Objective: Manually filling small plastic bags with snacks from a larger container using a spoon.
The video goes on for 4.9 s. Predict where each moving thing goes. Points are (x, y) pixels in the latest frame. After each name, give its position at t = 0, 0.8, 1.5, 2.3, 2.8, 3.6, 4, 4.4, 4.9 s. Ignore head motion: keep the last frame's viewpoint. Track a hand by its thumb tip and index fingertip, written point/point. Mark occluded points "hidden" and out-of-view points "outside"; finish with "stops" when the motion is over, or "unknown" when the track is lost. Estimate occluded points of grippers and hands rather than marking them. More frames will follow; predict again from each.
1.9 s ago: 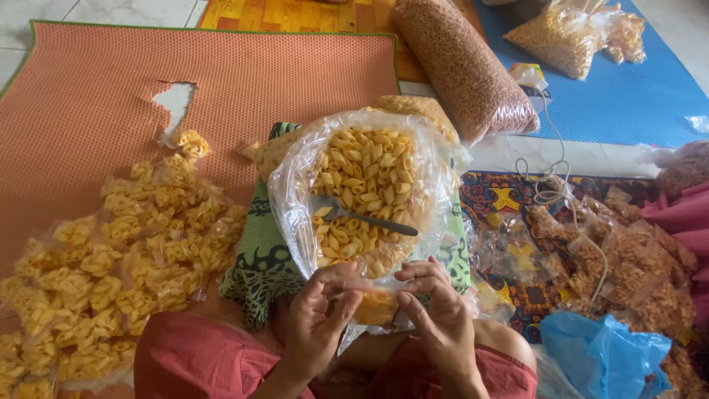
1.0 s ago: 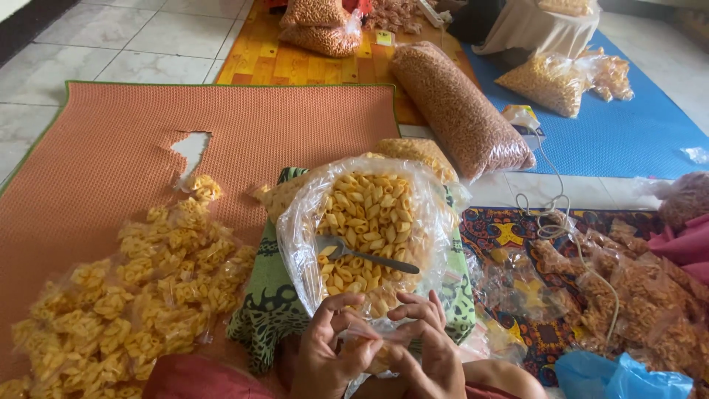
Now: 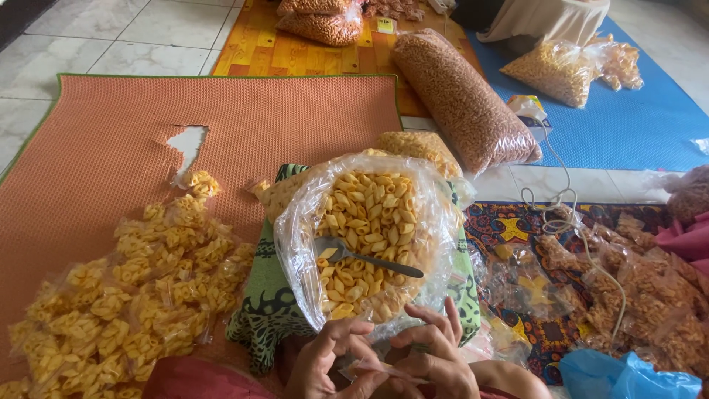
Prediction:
small clear zip bag of yellow snacks: (382, 378) outside (202, 308) hidden hidden hidden hidden hidden hidden
small clear zip bag with red seal line: hidden hidden hidden hidden (456, 288) (423, 321) (354, 322) (338, 320) (340, 307)
left hand: (381, 378)/(369, 328) (325, 393)/(336, 390) (176, 335)/(159, 327) (130, 324)/(120, 325) unknown
right hand: (382, 385)/(400, 385) (386, 393)/outside (439, 314)/(451, 289) (450, 315)/(444, 301) (462, 300)/(466, 293) (451, 359)/(444, 348) (492, 302)/(490, 295) (532, 373)/(533, 358) outside/(483, 370)

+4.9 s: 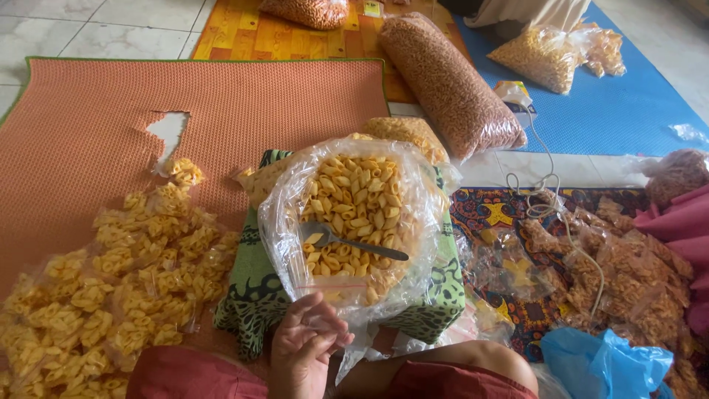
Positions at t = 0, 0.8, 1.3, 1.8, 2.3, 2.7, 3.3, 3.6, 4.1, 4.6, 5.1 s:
small clear zip bag with red seal line: (329, 305) (356, 342) (357, 340) (351, 337) (359, 330) (357, 297) (357, 330) (351, 334) (331, 356) (324, 357) (275, 316)
metal spoon: (350, 243) (350, 243) (350, 243) (350, 243) (350, 243) (350, 243) (350, 243) (350, 243) (350, 243) (348, 257) (363, 254)
left hand: (331, 342)/(319, 297) (341, 351)/(346, 326) (344, 349)/(328, 325) (354, 342)/(333, 319) (373, 359)/(368, 343) (363, 345)/(370, 330) (344, 338)/(352, 322) (328, 334)/(344, 319) (325, 393)/(373, 328) (348, 392)/(338, 350) (310, 337)/(294, 310)
right hand: outside/(472, 366) (366, 349)/(368, 327) (378, 344)/(378, 326) (375, 341)/(372, 333) (371, 359)/(373, 341) (362, 361)/(370, 338) (371, 341)/(367, 327) (365, 359)/(361, 340) (361, 383)/(359, 374) (390, 284)/(392, 273) (393, 258)/(394, 253)

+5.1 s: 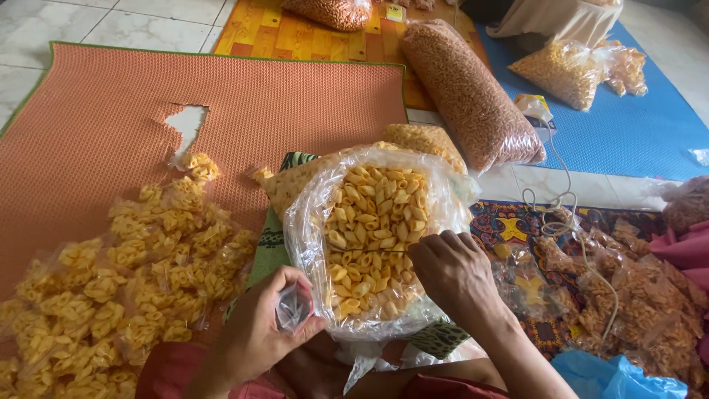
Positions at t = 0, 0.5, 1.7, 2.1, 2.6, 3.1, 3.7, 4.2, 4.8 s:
small clear zip bag with red seal line: (292, 308) (363, 376) (378, 370) (369, 355) (357, 374) (308, 295) (373, 239) (361, 236) (332, 236)
metal spoon: (382, 250) (403, 254) (409, 244) (417, 307) (392, 304) (390, 273) (472, 253) (441, 260) (398, 272)
left hand: (327, 332)/(312, 303) (358, 379)/(368, 374) (385, 390)/(380, 361) (378, 371)/(369, 348) (364, 387)/(359, 357) (347, 318)/(336, 284) (391, 251)/(378, 218) (383, 246)/(363, 213) (360, 246)/(338, 213)
right hand: (413, 256)/(414, 252) (435, 228)/(433, 219) (448, 223)/(455, 219) (453, 293)/(458, 275) (414, 311)/(424, 301) (411, 299)/(426, 299) (522, 286)/(549, 286) (458, 294)/(478, 294) (409, 288)/(422, 286)

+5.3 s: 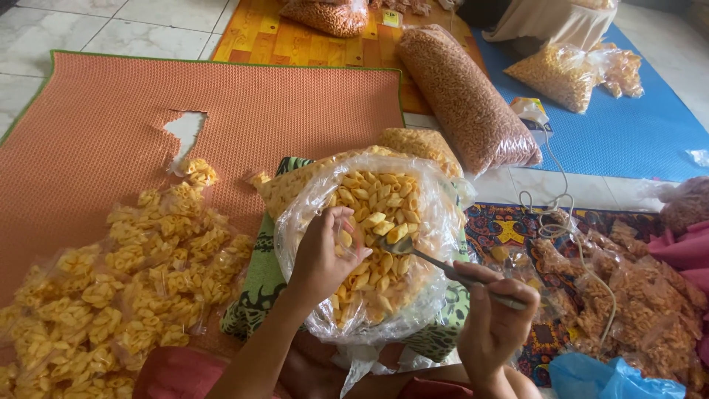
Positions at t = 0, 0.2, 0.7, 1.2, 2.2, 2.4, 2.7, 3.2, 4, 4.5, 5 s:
small clear zip bag with red seal line: (347, 237) (354, 240) (361, 235) (366, 232) (370, 247) (367, 246) (358, 259) (363, 260) (367, 256) (359, 257) (331, 243)
metal spoon: (438, 264) (443, 261) (414, 235) (400, 237) (385, 240) (388, 249) (402, 262) (389, 271) (385, 266) (414, 254) (379, 275)
left hand: (363, 249)/(349, 212) (369, 247)/(354, 210) (384, 251)/(368, 209) (393, 253)/(375, 209) (372, 252)/(377, 192) (377, 256)/(366, 193) (383, 264)/(363, 247) (372, 261)/(374, 251) (383, 274)/(377, 252) (375, 265)/(366, 218) (344, 255)/(334, 192)
right hand: (477, 289)/(497, 289) (480, 282)/(502, 277) (421, 241)/(419, 220) (420, 243)/(419, 224) (408, 262)/(390, 246) (413, 271)/(389, 254) (433, 286)/(431, 281) (406, 302)/(403, 288) (406, 280)/(394, 267) (447, 278)/(446, 267) (393, 287)/(401, 281)

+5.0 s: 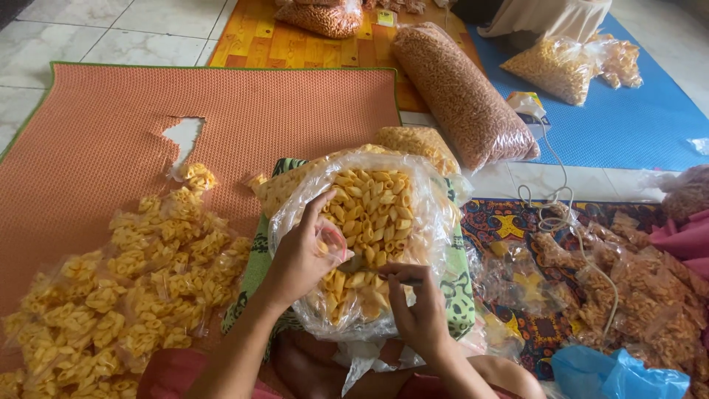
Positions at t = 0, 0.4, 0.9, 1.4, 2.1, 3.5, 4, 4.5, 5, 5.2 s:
small clear zip bag with red seal line: (329, 242) (328, 249) (348, 247) (325, 233) (334, 243) (357, 239) (356, 239) (357, 250) (365, 247) (371, 241)
metal spoon: (378, 272) (395, 256) (401, 262) (397, 274) (404, 251) (397, 250) (402, 254) (364, 249) stops
left hand: (343, 253)/(331, 191) (343, 261)/(329, 196) (363, 255)/(346, 191) (341, 241)/(317, 179) (350, 249)/(327, 189) (374, 249)/(352, 186) (374, 250)/(348, 186) (377, 253)/(349, 195) (371, 251)/(356, 193) (388, 271)/(346, 193)
right hand: (392, 283)/(399, 277) (430, 273)/(441, 269) (427, 301)/(442, 305) (410, 290)/(419, 279) (432, 277)/(446, 276) (416, 287)/(429, 289) (427, 293)/(433, 301) (387, 265)/(395, 244) (375, 262)/(372, 252) (397, 235)/(392, 232)

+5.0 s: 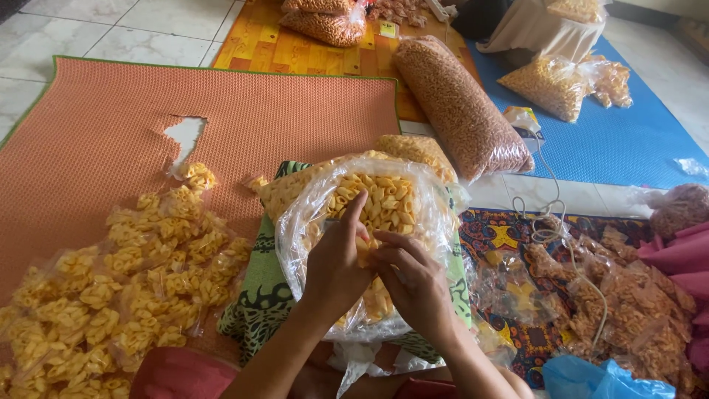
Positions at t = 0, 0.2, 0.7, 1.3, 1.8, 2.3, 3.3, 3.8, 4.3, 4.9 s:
small clear zip bag with red seal line: (367, 249) (373, 244) (379, 256) (379, 281) (357, 387) (322, 382) (308, 370) (287, 344) (349, 261) (375, 253)
metal spoon: (367, 251) (367, 251) (367, 251) (367, 251) (367, 251) (373, 250) (381, 279) (360, 295) (458, 270) (436, 258)
left hand: (372, 254)/(360, 196) (389, 274)/(349, 196) (381, 289)/(375, 241) (376, 305)/(382, 267) outside/(392, 349) outside/(349, 365) (341, 389)/(331, 346) (330, 357)/(307, 309) (378, 284)/(362, 240) (394, 270)/(381, 229)
right hand: (376, 265)/(374, 255) (399, 239)/(395, 236) (410, 246)/(410, 243) (400, 288)/(409, 290) (376, 385)/(369, 380) (406, 288)/(416, 277) (394, 291)/(394, 287) (376, 302)/(372, 295) (513, 287)/(497, 274) (433, 260)/(436, 265)

